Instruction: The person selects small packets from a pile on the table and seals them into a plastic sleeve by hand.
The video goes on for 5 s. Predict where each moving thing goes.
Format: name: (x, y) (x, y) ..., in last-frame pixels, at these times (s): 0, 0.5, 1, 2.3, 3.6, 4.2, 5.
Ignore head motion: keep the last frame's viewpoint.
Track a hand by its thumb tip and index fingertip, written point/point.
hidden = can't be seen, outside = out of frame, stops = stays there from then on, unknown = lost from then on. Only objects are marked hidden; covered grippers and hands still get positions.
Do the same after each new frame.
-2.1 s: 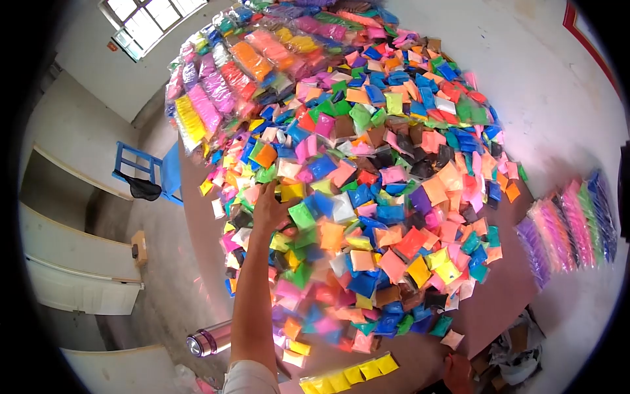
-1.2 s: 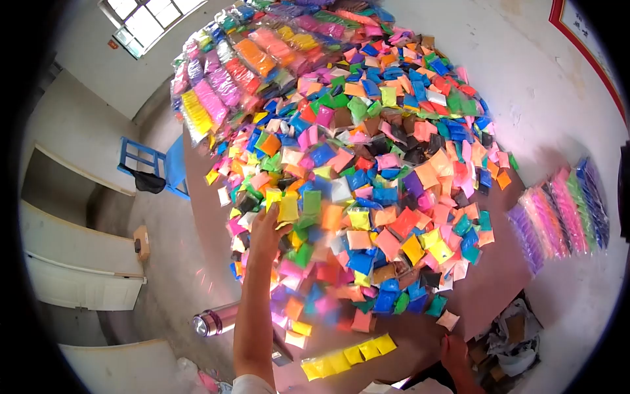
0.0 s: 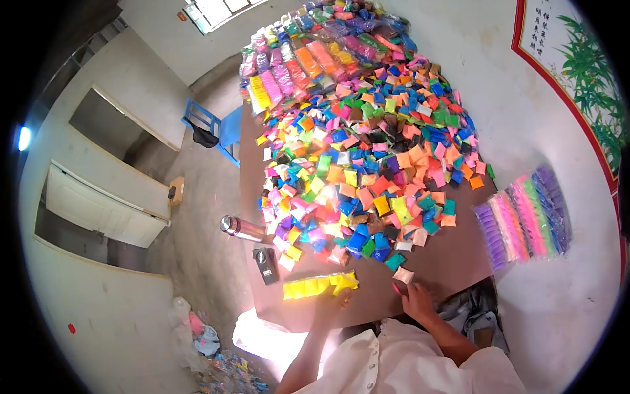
small yellow packet: (342, 284) (340, 297) (322, 313) (352, 334) (382, 322) (370, 331) (329, 317)
left hand: (346, 291)/(348, 289) (343, 310)/(343, 301) (318, 317)/(324, 319) (341, 327)/(344, 332) (378, 328)/(379, 328) (367, 336)/(364, 336) (324, 320)/(326, 322)
right hand: (403, 297)/(408, 286) (350, 290)/(347, 286) (332, 306)/(331, 304) (351, 326)/(351, 325) (387, 316)/(383, 318) (371, 322)/(370, 321) (334, 310)/(333, 310)

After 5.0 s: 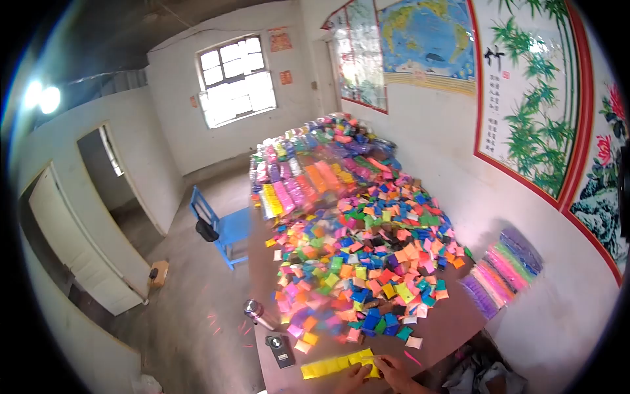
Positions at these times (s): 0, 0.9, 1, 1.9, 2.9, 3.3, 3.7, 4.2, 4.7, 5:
small yellow packet: (371, 367) (417, 357) (418, 358) (375, 376) (413, 375) (403, 374) (380, 375) (371, 376) (394, 375) (403, 377)
left hand: (370, 368)/(369, 372) (419, 361)/(422, 365) (419, 363)/(423, 366) (370, 375)/(374, 378) (405, 369)/(408, 374) (398, 378)/(401, 383) (379, 380)/(380, 386) (369, 380)/(371, 383) (393, 373)/(391, 378) (395, 377)/(396, 381)
right hand: (374, 362)/(372, 364) (418, 355)/(413, 356) (419, 356)/(414, 356) (379, 372)/(376, 373) (410, 371)/(411, 371) (406, 371)/(405, 371) (383, 374)/(380, 375) (377, 377)/(372, 377) (395, 369)/(390, 371) (401, 370)/(397, 373)

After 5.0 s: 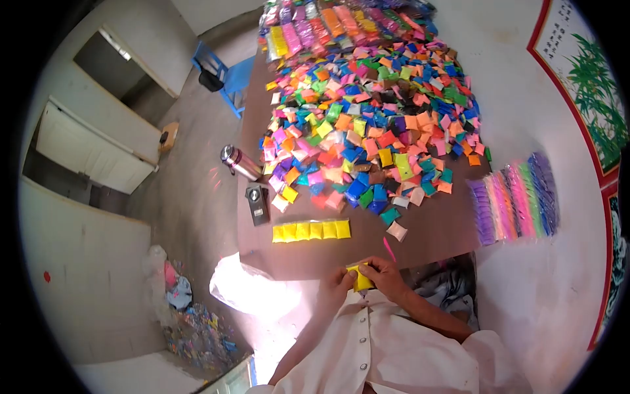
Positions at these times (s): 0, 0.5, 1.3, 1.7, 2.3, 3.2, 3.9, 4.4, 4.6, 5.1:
small yellow packet: (361, 277) (351, 289) (315, 272) (315, 269) (360, 267) (330, 272) (324, 282) (337, 278) (349, 276) (370, 278)
left hand: (352, 274)/(353, 278) (339, 281)/(342, 285) (308, 273)/(313, 276) (311, 273)/(317, 272) (357, 277)/(358, 279) (325, 270)/(325, 276) (318, 268)/(319, 274) (330, 267)/(333, 267) (344, 264)/(348, 266) (361, 272)/(363, 273)
right hand: (362, 267)/(357, 267) (349, 280)/(346, 279) (320, 272)/(317, 270) (322, 269)/(318, 267) (366, 265)/(360, 263) (335, 268)/(333, 267) (328, 271)/(327, 270) (337, 276)/(339, 274) (349, 278)/(351, 276) (369, 285)/(369, 282)

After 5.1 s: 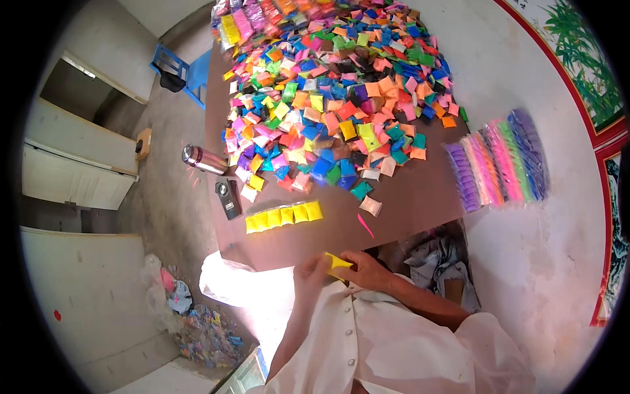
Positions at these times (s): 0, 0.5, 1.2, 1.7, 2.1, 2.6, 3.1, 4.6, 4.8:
small yellow packet: (338, 264) (309, 259) (282, 264) (293, 264) (324, 266) (340, 271) (296, 263) (322, 248) (333, 255)
left hand: (327, 258)/(330, 259) (302, 256)/(306, 257) (271, 255)/(276, 256) (288, 256)/(291, 259) (311, 255)/(315, 260) (330, 266)/(332, 270) (291, 261)/(294, 263) (322, 260)/(324, 259) (331, 263)/(334, 262)
right hand: (337, 271)/(338, 267) (310, 269)/(309, 261) (281, 265)/(282, 262) (294, 264)/(293, 258) (328, 264)/(325, 260) (345, 268)/(340, 263) (302, 262)/(302, 262) (327, 245)/(323, 244) (335, 250)/(333, 251)

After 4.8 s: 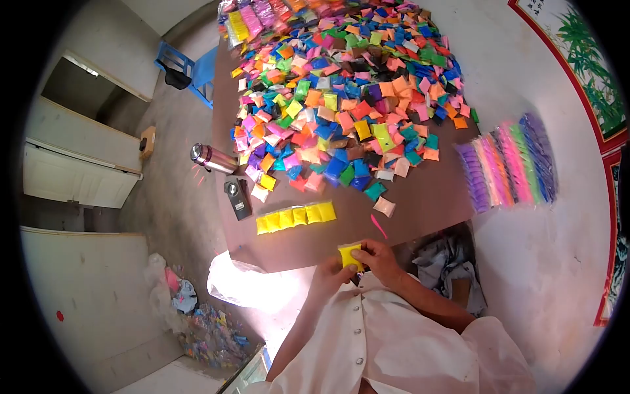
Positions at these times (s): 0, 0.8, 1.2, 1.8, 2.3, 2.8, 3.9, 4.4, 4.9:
small yellow packet: (351, 257) (308, 263) (293, 263) (297, 249) (344, 252) (355, 249) (321, 252) (353, 249) (340, 256)
left hand: (351, 266)/(352, 264) (301, 257)/(300, 263) (284, 251)/(285, 256) (290, 242)/(293, 244) (336, 249)/(339, 247) (346, 249)/(349, 250) (315, 244)/(315, 252) (343, 249)/(348, 253) (332, 256)/(333, 262)
right hand: (354, 253)/(352, 253) (311, 256)/(311, 255) (297, 253)/(298, 252) (296, 254)/(300, 249) (342, 255)/(343, 249) (360, 247)/(358, 247) (325, 253)/(323, 245) (358, 249)/(355, 246) (343, 249)/(343, 248)

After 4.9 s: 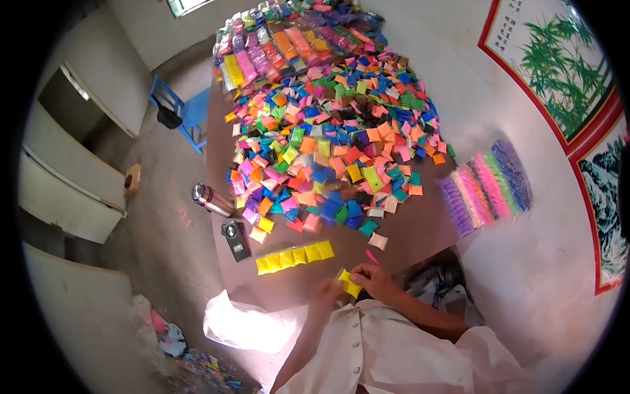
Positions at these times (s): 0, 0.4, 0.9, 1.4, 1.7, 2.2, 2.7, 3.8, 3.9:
small yellow packet: (349, 284) (329, 287) (332, 285) (344, 277) (348, 275) (335, 282) (326, 285) (320, 270) (317, 267)
left hand: (342, 284)/(344, 290) (319, 282)/(317, 287) (330, 286)/(327, 287) (347, 282)/(348, 282) (347, 281)/(348, 280) (331, 280)/(332, 282) (325, 281)/(326, 284) (304, 300)/(312, 303) (299, 303)/(306, 307)
right hand: (352, 277)/(350, 277) (329, 281)/(327, 281) (337, 283)/(334, 282) (348, 270)/(346, 270) (350, 269)/(347, 266) (339, 276)/(336, 274) (332, 282)/(329, 280) (324, 262)/(323, 264) (321, 260)/(320, 262)

